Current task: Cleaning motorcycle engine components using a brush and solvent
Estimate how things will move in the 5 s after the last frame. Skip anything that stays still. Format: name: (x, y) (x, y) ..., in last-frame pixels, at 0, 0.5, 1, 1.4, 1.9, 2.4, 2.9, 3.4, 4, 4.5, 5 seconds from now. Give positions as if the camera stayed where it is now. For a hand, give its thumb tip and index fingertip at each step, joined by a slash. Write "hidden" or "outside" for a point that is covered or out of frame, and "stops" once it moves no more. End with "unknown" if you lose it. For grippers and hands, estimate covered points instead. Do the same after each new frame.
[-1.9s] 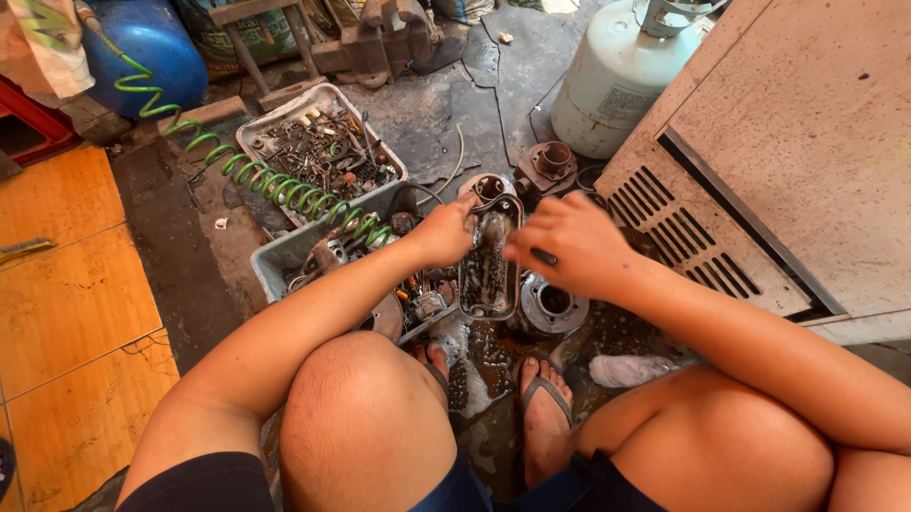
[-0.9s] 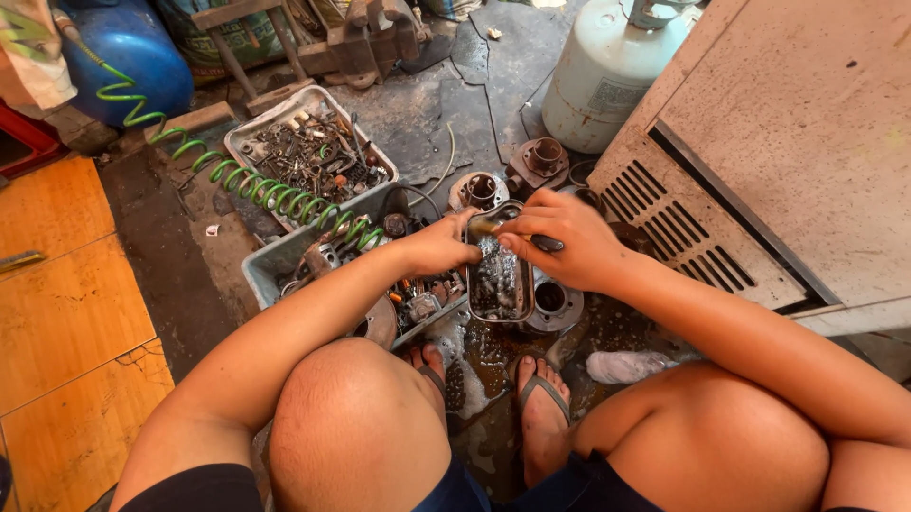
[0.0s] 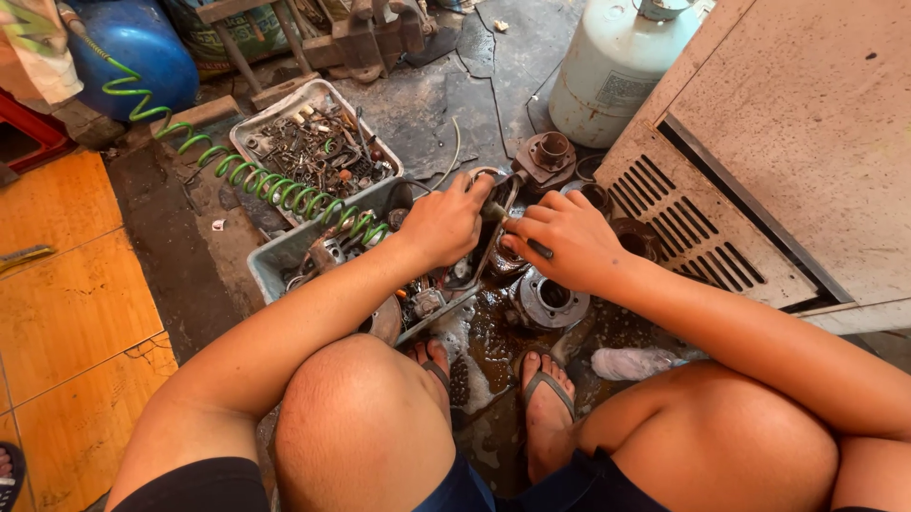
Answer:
rectangular metal tin tray: (481, 235) (485, 230) (487, 228) (489, 224) (489, 223) (490, 218) (494, 211) (487, 219) (493, 263) stops
small black-handled brush: (518, 230) (506, 257) (501, 275) (507, 261) (513, 248) (504, 275) (507, 262) (503, 271) (531, 230) (522, 262) (532, 227)
left hand: (471, 217)/(489, 184) (471, 212)/(488, 182) (469, 215)/(486, 186) (470, 212)/(487, 184) (471, 212)/(486, 182) (469, 210)/(485, 178) (463, 208)/(490, 166) (461, 208)/(484, 171) (480, 208)/(492, 212) (494, 216)/(504, 219) (469, 227)/(482, 201)
right hand: (506, 239)/(510, 230) (489, 258)/(495, 254) (482, 278)/(491, 284) (487, 259)/(484, 266) (501, 253)/(504, 253) (486, 282)/(492, 281) (490, 259)/(489, 268) (489, 268)/(489, 280) (516, 237)/(517, 233) (500, 263)/(509, 274) (517, 231)/(523, 224)

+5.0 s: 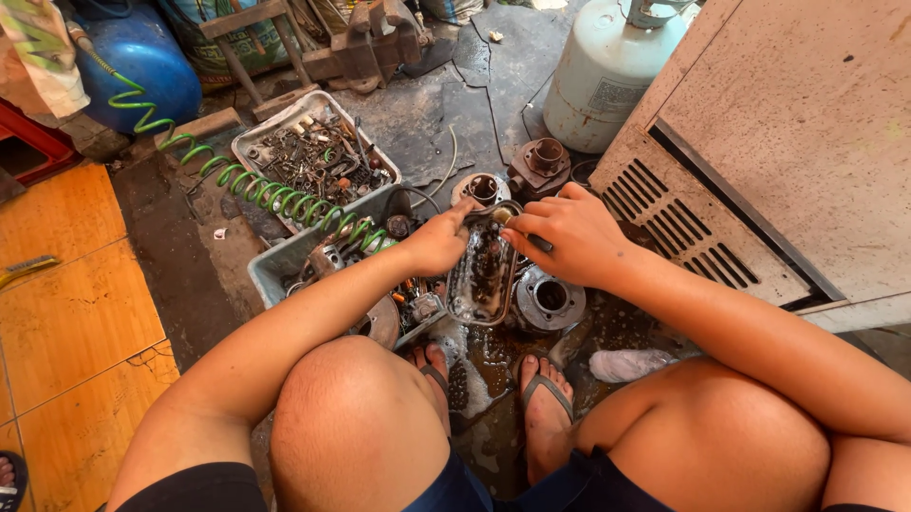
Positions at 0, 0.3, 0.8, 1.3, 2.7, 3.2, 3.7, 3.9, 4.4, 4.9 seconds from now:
rectangular metal tin tray: (484, 266) (481, 266) (481, 246) (479, 249) (484, 222) (488, 221) (487, 234) (479, 238) (498, 256) (527, 275)
small black-handled brush: (522, 230) (513, 243) (508, 272) (518, 231) (498, 267) (498, 269) (508, 264) (539, 204) (541, 208) (573, 226)
left hand: (463, 232)/(476, 207) (466, 230)/(485, 208) (461, 219)/(481, 192) (459, 215)/(483, 191) (456, 197)/(485, 165) (462, 199)/(493, 167) (468, 203)/(496, 172) (471, 193)/(494, 173) (475, 226)/(484, 199) (499, 268)/(522, 228)
right hand: (508, 234)/(514, 228) (495, 249)/(504, 251) (493, 279)/(502, 278) (502, 237)/(508, 228) (490, 267)/(501, 270) (493, 268)/(505, 275) (498, 263)/(505, 265) (521, 209)/(533, 209) (529, 214)/(529, 215) (558, 222)/(558, 218)

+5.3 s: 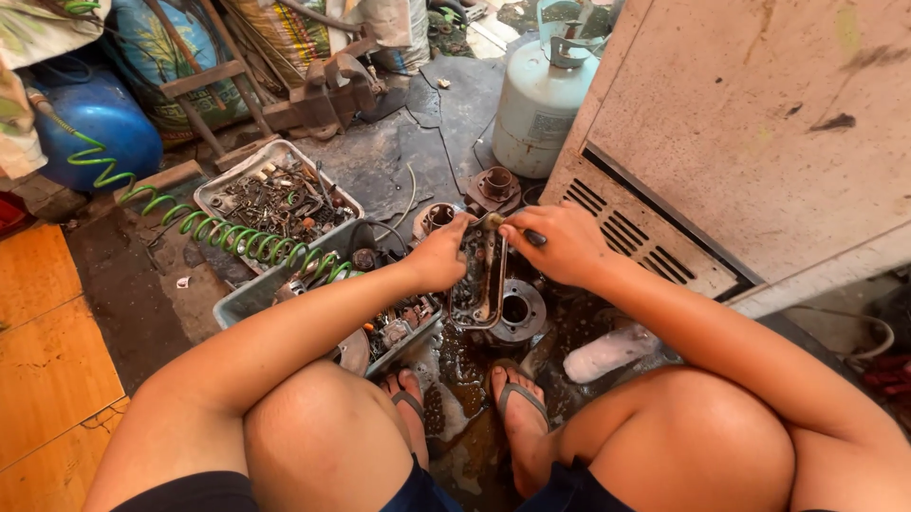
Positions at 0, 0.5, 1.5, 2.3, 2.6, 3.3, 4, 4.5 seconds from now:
rectangular metal tin tray: (478, 274) (448, 253) (467, 246) (532, 253) (438, 236) (387, 248) (357, 252) (348, 221)
small black-handled brush: (512, 228) (482, 248) (509, 252) (567, 260) (480, 249) (436, 269) (421, 331) (403, 345)
left hand: (460, 255)/(476, 220) (433, 244)/(445, 215) (443, 226)/(463, 197) (513, 233)/(530, 212) (413, 222)/(426, 195) (366, 246)/(373, 213) (328, 249)/(323, 243) (332, 241)/(312, 227)
right hand: (501, 228)/(508, 233) (472, 248)/(471, 247) (500, 254)/(493, 247) (561, 256)/(557, 254) (471, 245)/(465, 239) (417, 256)/(421, 260) (409, 323)/(411, 320) (398, 278)/(410, 285)

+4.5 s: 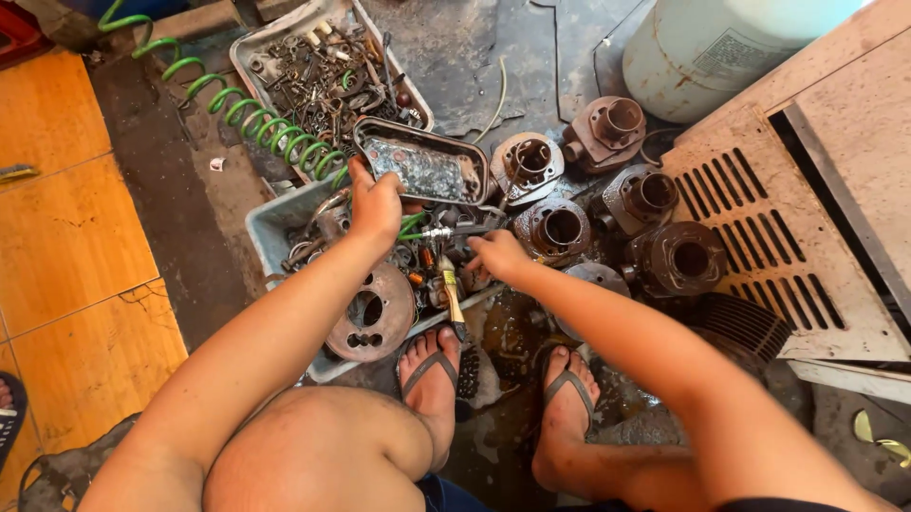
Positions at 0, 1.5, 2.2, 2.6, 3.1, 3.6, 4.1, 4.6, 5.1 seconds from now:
rectangular metal tin tray: (421, 164) (463, 155) (509, 176) (509, 174) (503, 174) (466, 159) (463, 185) (452, 193) (462, 181)
air blow gun with green coiled hose: (471, 230) (493, 258) (517, 247) (505, 228) (502, 227) (510, 268) (528, 277) (522, 272) (507, 282)
left hand: (397, 190)/(374, 161) (441, 183)/(415, 136) (482, 202)/(512, 157) (481, 185)/(507, 152) (474, 183)/(499, 148) (446, 185)/(436, 135) (437, 191)/(412, 149) (415, 177)/(423, 148) (438, 156)/(440, 138)
right hand: (467, 240)/(478, 243) (482, 257)/(470, 273) (510, 239)/(494, 267) (494, 221)/(481, 244) (489, 219)/(477, 234) (503, 263)/(491, 286) (519, 267)/(498, 292) (508, 263)/(492, 282) (499, 275)/(488, 298)

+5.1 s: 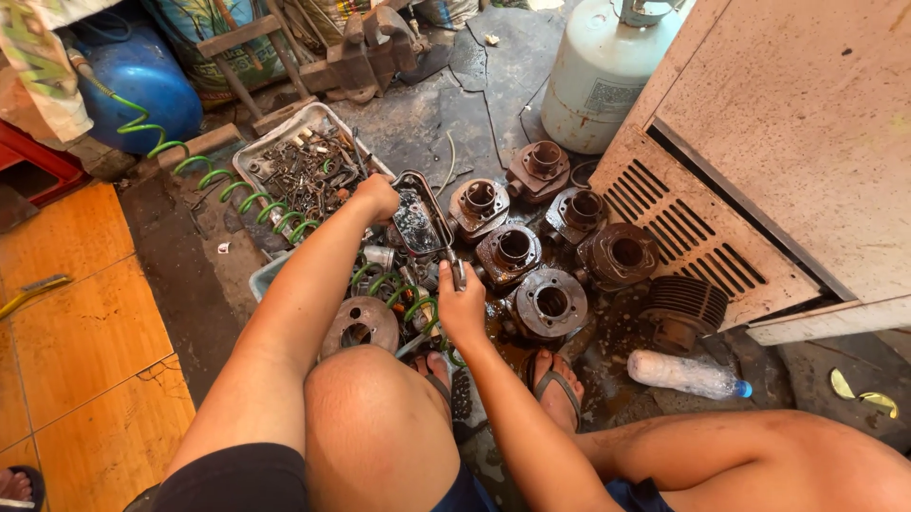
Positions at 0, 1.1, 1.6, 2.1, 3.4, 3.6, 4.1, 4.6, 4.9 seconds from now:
rectangular metal tin tray: (419, 215) (409, 220) (421, 213) (441, 240) (425, 215) (421, 215) (424, 207) (417, 217) (424, 213)
air blow gun with green coiled hose: (455, 269) (446, 274) (471, 265) (495, 252) (453, 265) stops
left hand: (395, 197)/(396, 185) (388, 201)/(391, 189) (400, 189)/(402, 192) (433, 213)/(435, 218) (419, 231)/(408, 216) (415, 228)/(401, 214) (410, 231)/(393, 198) (412, 235)/(395, 210) (407, 230)/(397, 209)
right hand: (447, 263)/(443, 284) (442, 268)/(440, 292) (461, 255)/(451, 269) (475, 239)/(477, 246) (441, 262)/(439, 285) stops

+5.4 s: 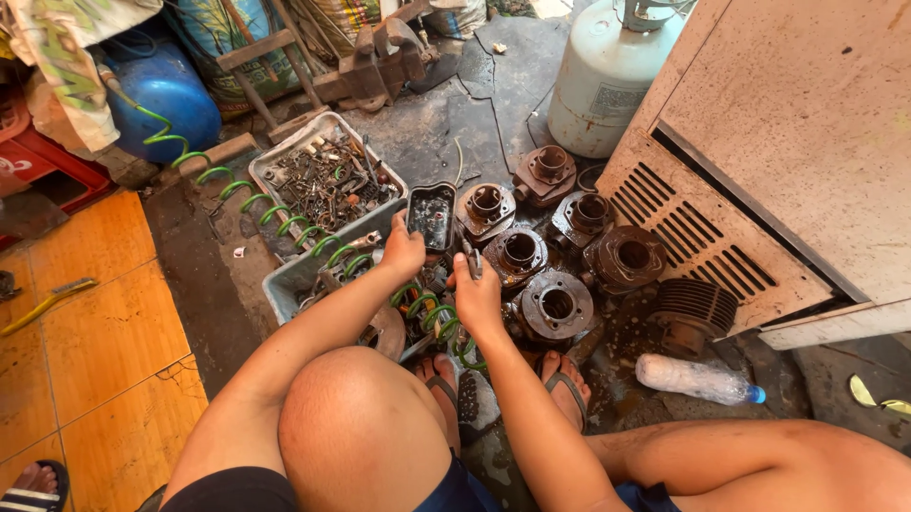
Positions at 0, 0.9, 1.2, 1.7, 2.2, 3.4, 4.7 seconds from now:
rectangular metal tin tray: (430, 218) (437, 212) (432, 209) (427, 212) (445, 225) (452, 231) (439, 233)
left hand: (420, 238)/(412, 212) (419, 242)/(416, 196) (412, 242)/(411, 196) (408, 244)/(406, 197) (417, 249)/(424, 208) (420, 237)/(432, 224) (413, 246)/(417, 223)
right hand: (461, 256)/(450, 281) (465, 261)/(462, 285) (459, 265)/(452, 290) (451, 271)/(446, 290) (474, 261)/(464, 279) (464, 267)/(462, 287) (477, 258)/(471, 277)

